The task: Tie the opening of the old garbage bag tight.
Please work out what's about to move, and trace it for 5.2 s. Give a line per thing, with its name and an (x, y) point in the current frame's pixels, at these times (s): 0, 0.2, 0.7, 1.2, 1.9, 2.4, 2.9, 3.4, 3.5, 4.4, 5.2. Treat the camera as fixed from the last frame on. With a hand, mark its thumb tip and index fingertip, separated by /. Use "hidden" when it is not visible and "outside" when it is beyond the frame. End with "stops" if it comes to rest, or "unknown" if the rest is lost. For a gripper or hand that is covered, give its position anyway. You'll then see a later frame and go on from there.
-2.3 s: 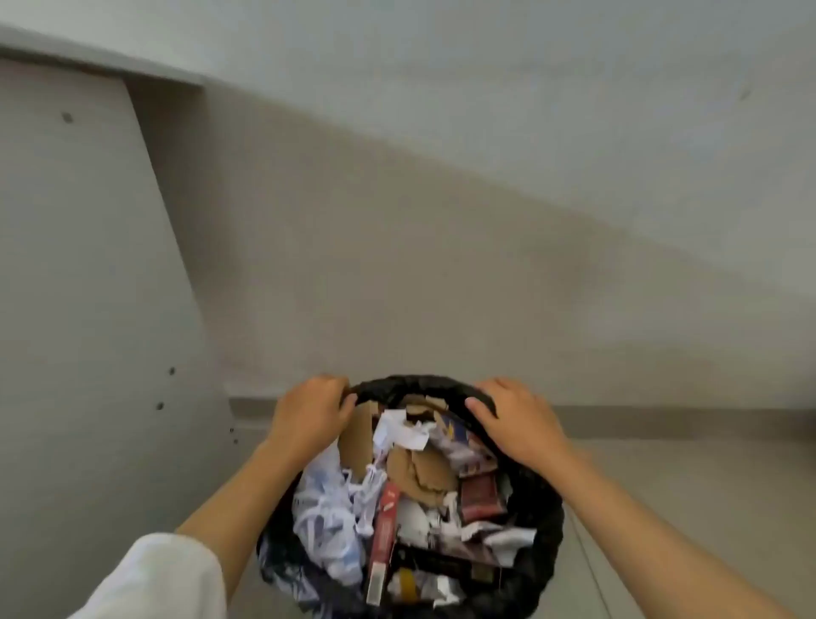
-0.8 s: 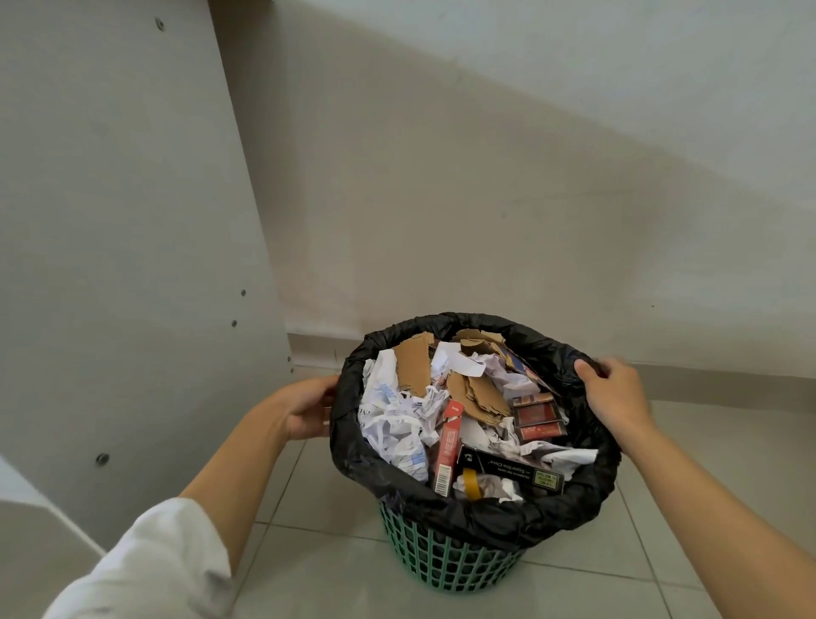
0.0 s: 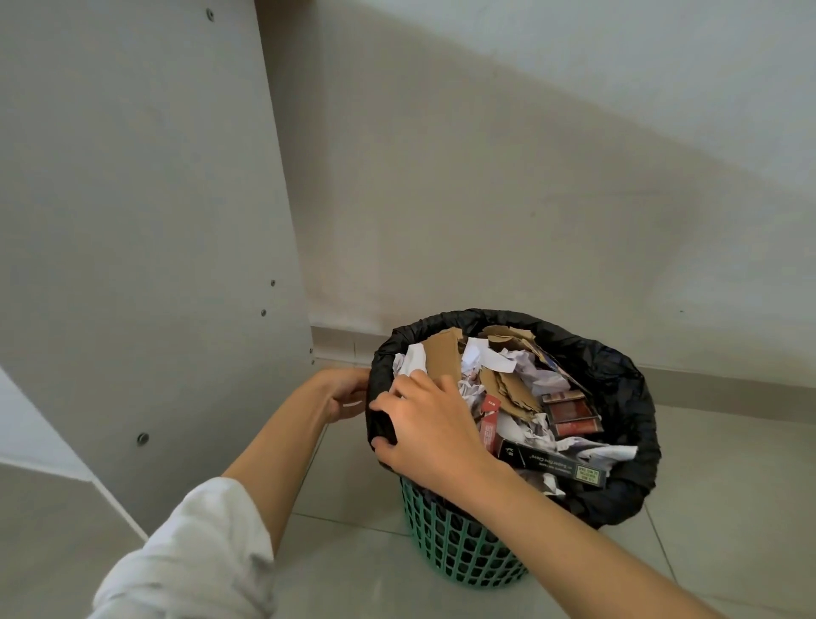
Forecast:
black garbage bag with red drawstring: (513, 415) (514, 413) (508, 396) (506, 396) (514, 397) (533, 376) (507, 385) (496, 383) (495, 384) (503, 382) (499, 375)
left hand: (383, 386)/(381, 384) (380, 385)/(384, 386) (381, 368)/(386, 378) (394, 370)/(390, 379) (401, 371)/(404, 382) (432, 350)/(423, 346) (416, 335)/(398, 336) (386, 354)/(375, 363) (384, 349)/(372, 358) (509, 334)/(506, 299) (484, 301)/(480, 296)
right hand: (372, 424)/(370, 392) (374, 425)/(369, 394) (397, 440)/(393, 418) (392, 434)/(392, 411) (393, 382)/(401, 379) (442, 364)/(447, 371) (470, 406)/(500, 408) (445, 411)/(475, 422) (449, 427)/(495, 421) (517, 320)/(514, 321) (611, 364)/(624, 390)

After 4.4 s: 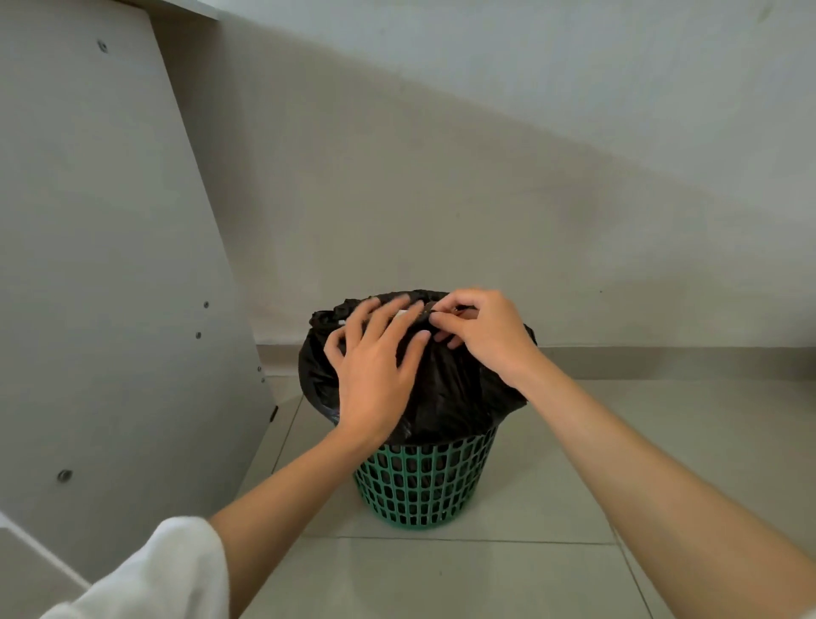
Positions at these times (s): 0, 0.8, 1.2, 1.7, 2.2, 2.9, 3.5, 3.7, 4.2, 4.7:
black garbage bag with red drawstring: (423, 373) (427, 367) (433, 352) (416, 366) (420, 359) (441, 382) (440, 372) (446, 372) (453, 387) (446, 397)
left hand: (423, 327)/(418, 295) (404, 300)/(402, 296) (413, 303)/(422, 315) (367, 372)/(297, 374) (375, 370)/(310, 364) (364, 370)/(324, 364) (359, 365)/(323, 356) (370, 338)/(337, 341) (534, 336)/(500, 360) (519, 364)/(504, 377)
right hand: (432, 314)/(430, 315) (527, 345)/(541, 367) (535, 293)/(532, 319) (508, 343)/(510, 351) (494, 277)/(487, 265) (530, 343)/(540, 358) (496, 339)/(487, 320) (493, 321)/(504, 339) (508, 346)/(513, 357) (521, 329)/(521, 346)

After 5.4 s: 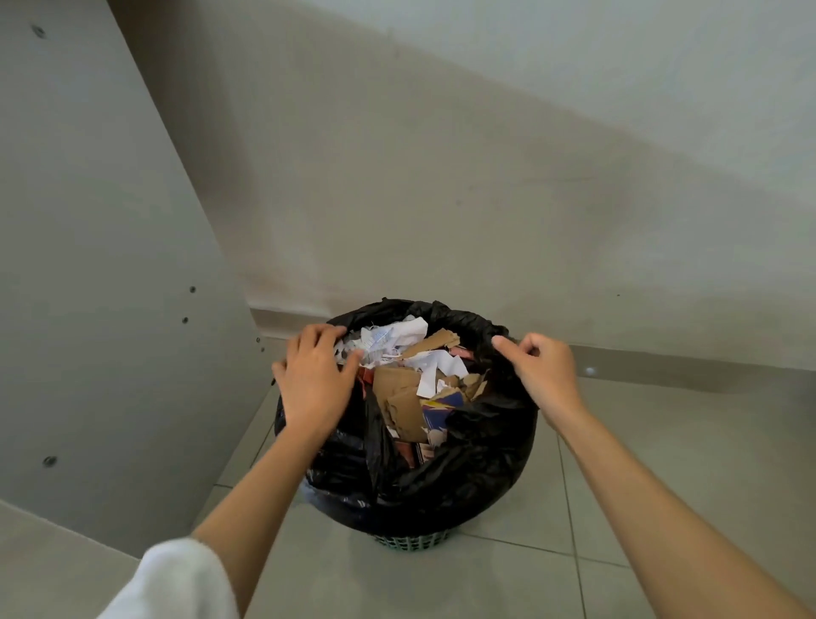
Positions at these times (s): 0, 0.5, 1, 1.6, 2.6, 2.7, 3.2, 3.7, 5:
black garbage bag with red drawstring: (408, 421) (412, 421) (421, 432) (434, 439) (426, 434) (427, 433) (409, 438) (395, 425) (404, 427)
left hand: (358, 345)/(341, 323) (361, 292)/(364, 308) (358, 322)/(366, 323) (389, 338)/(397, 321) (432, 324)/(437, 323) (437, 326)/(440, 323) (396, 278)/(406, 288) (327, 230)/(341, 244) (410, 315)/(404, 317)
right hand: (494, 335)/(517, 363) (515, 321)/(513, 317) (466, 316)/(460, 322) (460, 400)/(450, 393) (469, 343)/(474, 349) (469, 341)/(473, 343) (404, 309)/(415, 315) (374, 287)/(378, 252) (414, 315)/(408, 340)

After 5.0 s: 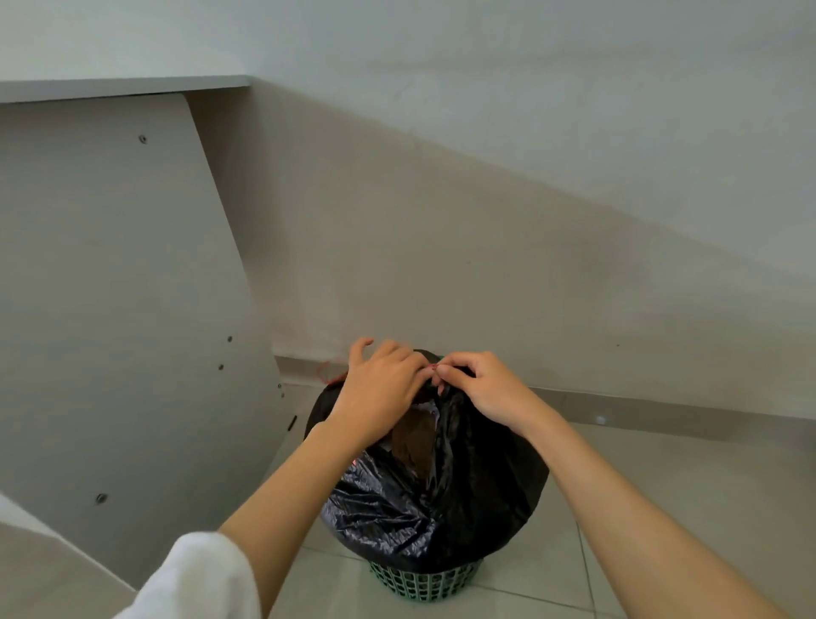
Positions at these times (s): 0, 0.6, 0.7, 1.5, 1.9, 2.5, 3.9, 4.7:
left hand: (432, 364)/(425, 365) (350, 365)/(344, 366) (335, 390)/(314, 408) (363, 419)/(366, 428) (349, 432)/(349, 444) (347, 403)/(358, 408) (378, 409)/(362, 422) (316, 407)/(311, 421)
right hand: (435, 364)/(430, 386) (425, 379)/(426, 370) (416, 379)/(421, 374) (357, 452)/(350, 397) (361, 442)/(370, 426) (355, 422)/(363, 406) (388, 407)/(392, 393) (395, 415)/(389, 391)

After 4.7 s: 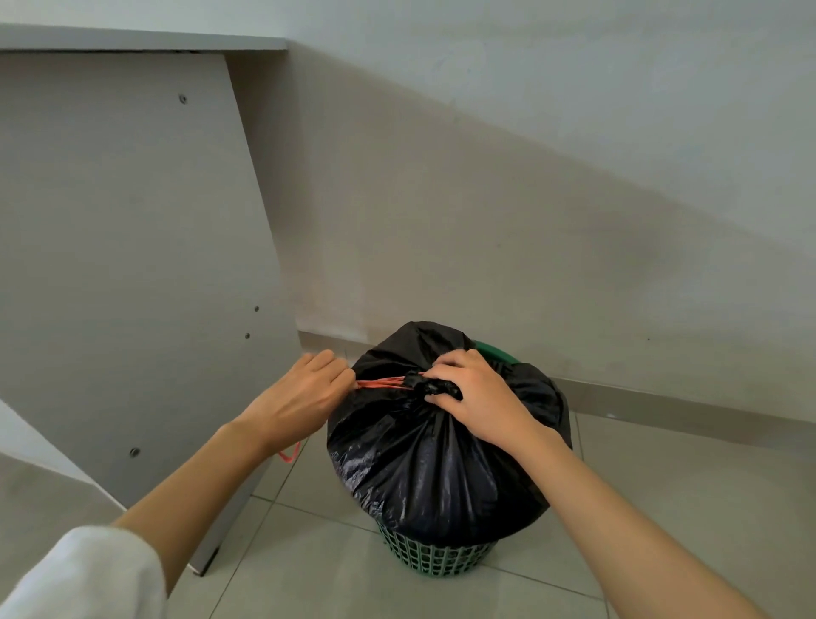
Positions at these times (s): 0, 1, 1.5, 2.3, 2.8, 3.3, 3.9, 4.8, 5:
left hand: (345, 379)/(339, 391) (422, 381)/(428, 358) (425, 379)/(429, 360) (433, 380)/(431, 358) (441, 388)/(405, 357) (444, 387)/(443, 369) (437, 399)/(437, 382) (407, 315)/(406, 284) (325, 317)/(318, 287)
right hand: (422, 392)/(416, 368) (426, 381)/(441, 361) (435, 366)/(438, 358) (439, 389)/(453, 374) (443, 391)/(445, 381) (451, 361)/(450, 361) (446, 376)/(448, 360) (472, 367)/(467, 352) (492, 367)/(485, 351)

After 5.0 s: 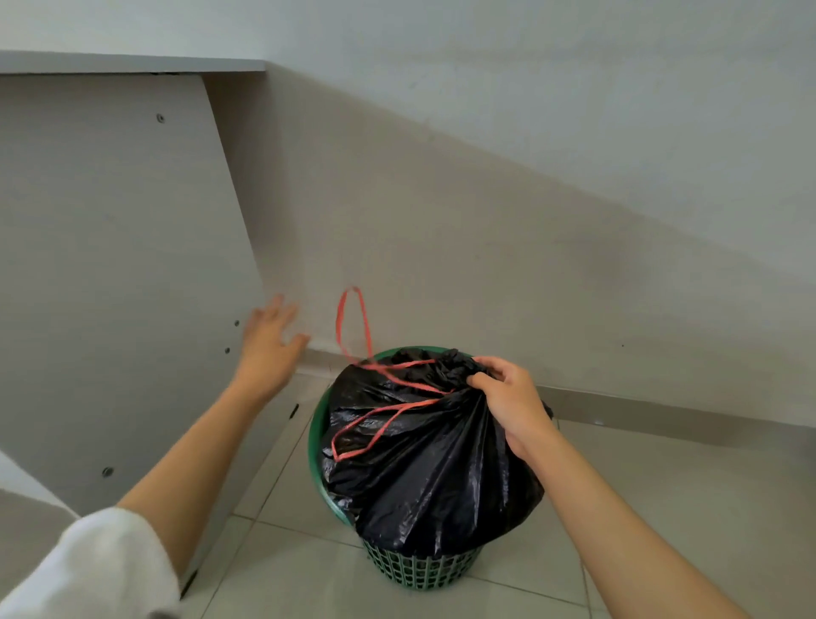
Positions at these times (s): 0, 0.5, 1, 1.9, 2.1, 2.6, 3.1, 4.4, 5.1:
left hand: (304, 330)/(297, 301) (409, 403)/(413, 399) (390, 360)/(390, 364) (413, 355)/(414, 353) (410, 367)/(401, 358) (428, 357)/(447, 372) (437, 386)/(453, 377) (431, 350)/(417, 357) (433, 352)/(418, 357)
right hand: (468, 376)/(461, 360) (457, 378)/(452, 360) (445, 378)/(440, 361) (447, 383)/(439, 368) (447, 384)/(446, 363) (450, 378)/(440, 365) (438, 388)/(433, 380) (466, 347)/(464, 362) (465, 346)/(474, 366)

